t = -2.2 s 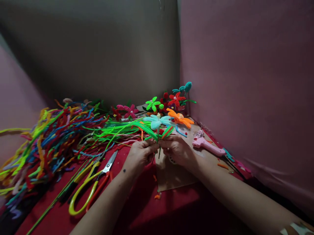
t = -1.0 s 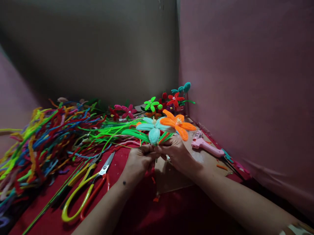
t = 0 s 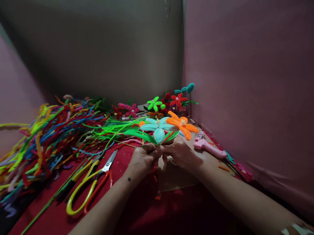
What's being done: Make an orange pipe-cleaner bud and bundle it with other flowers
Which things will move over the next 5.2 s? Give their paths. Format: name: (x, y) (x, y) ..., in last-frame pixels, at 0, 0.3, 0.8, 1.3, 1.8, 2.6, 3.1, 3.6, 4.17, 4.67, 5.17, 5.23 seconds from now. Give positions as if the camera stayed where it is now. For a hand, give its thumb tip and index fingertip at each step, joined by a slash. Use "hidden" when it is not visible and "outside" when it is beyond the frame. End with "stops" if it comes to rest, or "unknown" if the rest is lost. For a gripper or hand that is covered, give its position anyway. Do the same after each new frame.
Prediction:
bunch of blue and orange pipe-cleaner flowers: (166, 130) (165, 130) (166, 128) (166, 127) (173, 111) (170, 120) (166, 122) (167, 123) (166, 122) (163, 122) (166, 122) (168, 122)
orange pipe-cleaner bud with green leaf: (142, 124) (142, 124) (142, 124) (142, 124) (142, 126) (143, 100) (162, 102) (161, 105) (147, 101) (163, 100) (167, 100) (172, 99)
left hand: (163, 151)/(160, 159) (163, 150)/(160, 155) (160, 145)/(158, 151) (164, 149)/(163, 151) (144, 140)/(141, 144) (153, 135)/(151, 140) (162, 139)/(160, 142) (162, 139)/(161, 146) (157, 136)/(157, 144) (161, 140)/(159, 140) (160, 142)/(153, 135) (161, 143)/(155, 137)
right hand: (158, 146)/(158, 150) (157, 144)/(159, 151) (158, 143)/(161, 153) (160, 141)/(166, 149) (165, 126)/(174, 134) (163, 134)/(165, 139) (162, 136)/(166, 146) (162, 137)/(160, 142) (162, 138)/(161, 143) (158, 144)/(157, 149) (161, 140)/(161, 143) (162, 139)/(162, 142)

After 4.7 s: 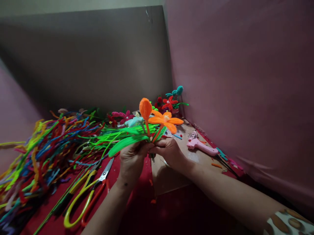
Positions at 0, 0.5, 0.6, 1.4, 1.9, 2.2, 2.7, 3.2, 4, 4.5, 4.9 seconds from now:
bunch of blue and orange pipe-cleaner flowers: (153, 127) (156, 126) (158, 126) (159, 128) (157, 127) (157, 128) (158, 127) (153, 124) (156, 122) (134, 122) (133, 125)
orange pipe-cleaner bud with green leaf: (145, 108) (150, 108) (154, 106) (164, 109) (163, 107) (163, 108) (166, 106) (158, 103) (157, 102) (125, 104) (120, 113)
small roll of clear tape: (168, 162) (168, 162) (168, 162) (168, 162) (168, 162) (168, 162) (168, 162) (168, 162) (168, 162) (169, 159) (158, 155)
left hand: (152, 144)/(150, 145) (152, 146)/(145, 140) (152, 147)/(147, 143) (155, 149)/(153, 146) (155, 150)/(155, 155) (156, 152)/(157, 155) (155, 148)/(157, 157) (157, 147)/(156, 159) (155, 145)/(156, 154) (141, 143)/(142, 149) (141, 147)/(143, 145)
right hand: (149, 149)/(149, 153) (151, 144)/(153, 148) (153, 143)/(153, 146) (153, 143)/(152, 148) (152, 144)/(156, 151) (153, 143)/(157, 150) (153, 142)/(159, 151) (152, 140)/(155, 151) (149, 139)/(145, 148) (169, 167)/(163, 152) (156, 160)/(154, 138)

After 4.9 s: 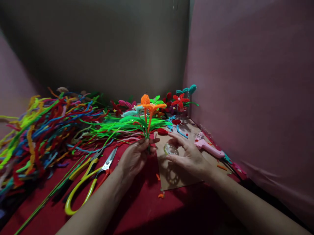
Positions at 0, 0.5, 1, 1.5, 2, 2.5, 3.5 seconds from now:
bunch of blue and orange pipe-cleaner flowers: (146, 116) (148, 116) (135, 113) (147, 117) (155, 119) (156, 119) (162, 122)
orange pipe-cleaner bud with green leaf: (145, 101) (148, 100) (134, 96) (148, 100) (162, 102) (164, 100) (168, 99)
small roll of clear tape: (171, 150) (168, 147) (158, 139) (159, 140) (163, 142) hidden hidden
left hand: (151, 140)/(153, 139) (154, 142)/(154, 143) (146, 136)/(147, 136) (153, 138)/(155, 140) (156, 142)/(160, 148) (157, 143)/(160, 150) (163, 151)/(164, 160)
right hand: (167, 155)/(167, 133) (164, 152)/(161, 138) (157, 143)/(151, 145) (159, 136)/(159, 141) (156, 138)/(159, 145) (156, 139)/(158, 146) (160, 145)/(160, 150)

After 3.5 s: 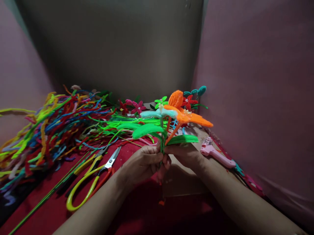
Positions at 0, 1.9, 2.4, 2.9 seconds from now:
bunch of blue and orange pipe-cleaner flowers: (168, 124) (172, 138) (174, 129) (164, 123)
orange pipe-cleaner bud with green leaf: (176, 100) (186, 107) (180, 101) (171, 102)
left hand: (167, 155)/(168, 164) (162, 159)/(157, 172) (164, 148)/(169, 160) (159, 145)/(160, 150)

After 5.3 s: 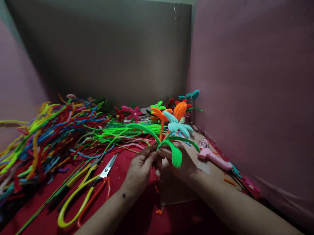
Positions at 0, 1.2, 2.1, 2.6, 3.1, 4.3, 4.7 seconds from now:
bunch of blue and orange pipe-cleaner flowers: (166, 129) (166, 129) (165, 135) (165, 133) (161, 130) stops
orange pipe-cleaner bud with green leaf: (180, 111) (180, 110) (183, 113) (179, 111) (172, 112) (166, 110) (165, 111)
left hand: (159, 152)/(163, 155) (161, 152)/(159, 155) (157, 156)/(157, 159) (162, 164)/(161, 169) (161, 151)/(161, 162) (159, 150)/(159, 164) (158, 152)/(158, 155)
right hand: (158, 149)/(157, 159) (158, 152)/(157, 153) (160, 158)/(161, 156) (162, 157)/(159, 154) (159, 149)/(158, 154) stops

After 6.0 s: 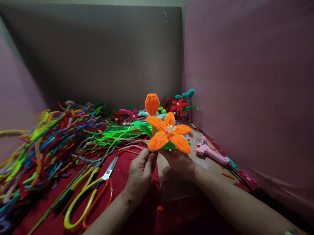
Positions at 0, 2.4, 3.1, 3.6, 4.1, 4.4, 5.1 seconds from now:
bunch of blue and orange pipe-cleaner flowers: (162, 133) (162, 129) (158, 126) (161, 128) (158, 130) (154, 129) (156, 128)
orange pipe-cleaner bud with green leaf: (152, 104) (176, 111) (167, 108) (174, 105) (167, 109) (160, 107) (155, 105)
left hand: (155, 154)/(157, 157) (158, 154)/(159, 156) (156, 151)/(153, 159) (160, 156)/(161, 167) (159, 152)/(161, 164) (155, 150)/(154, 161) (156, 150)/(157, 158)
right hand: (156, 148)/(153, 145) (156, 146)/(154, 147) (155, 147)/(153, 148) (158, 150)/(159, 153) (157, 146)/(157, 157) (156, 151)/(152, 150) (158, 146)/(157, 151)

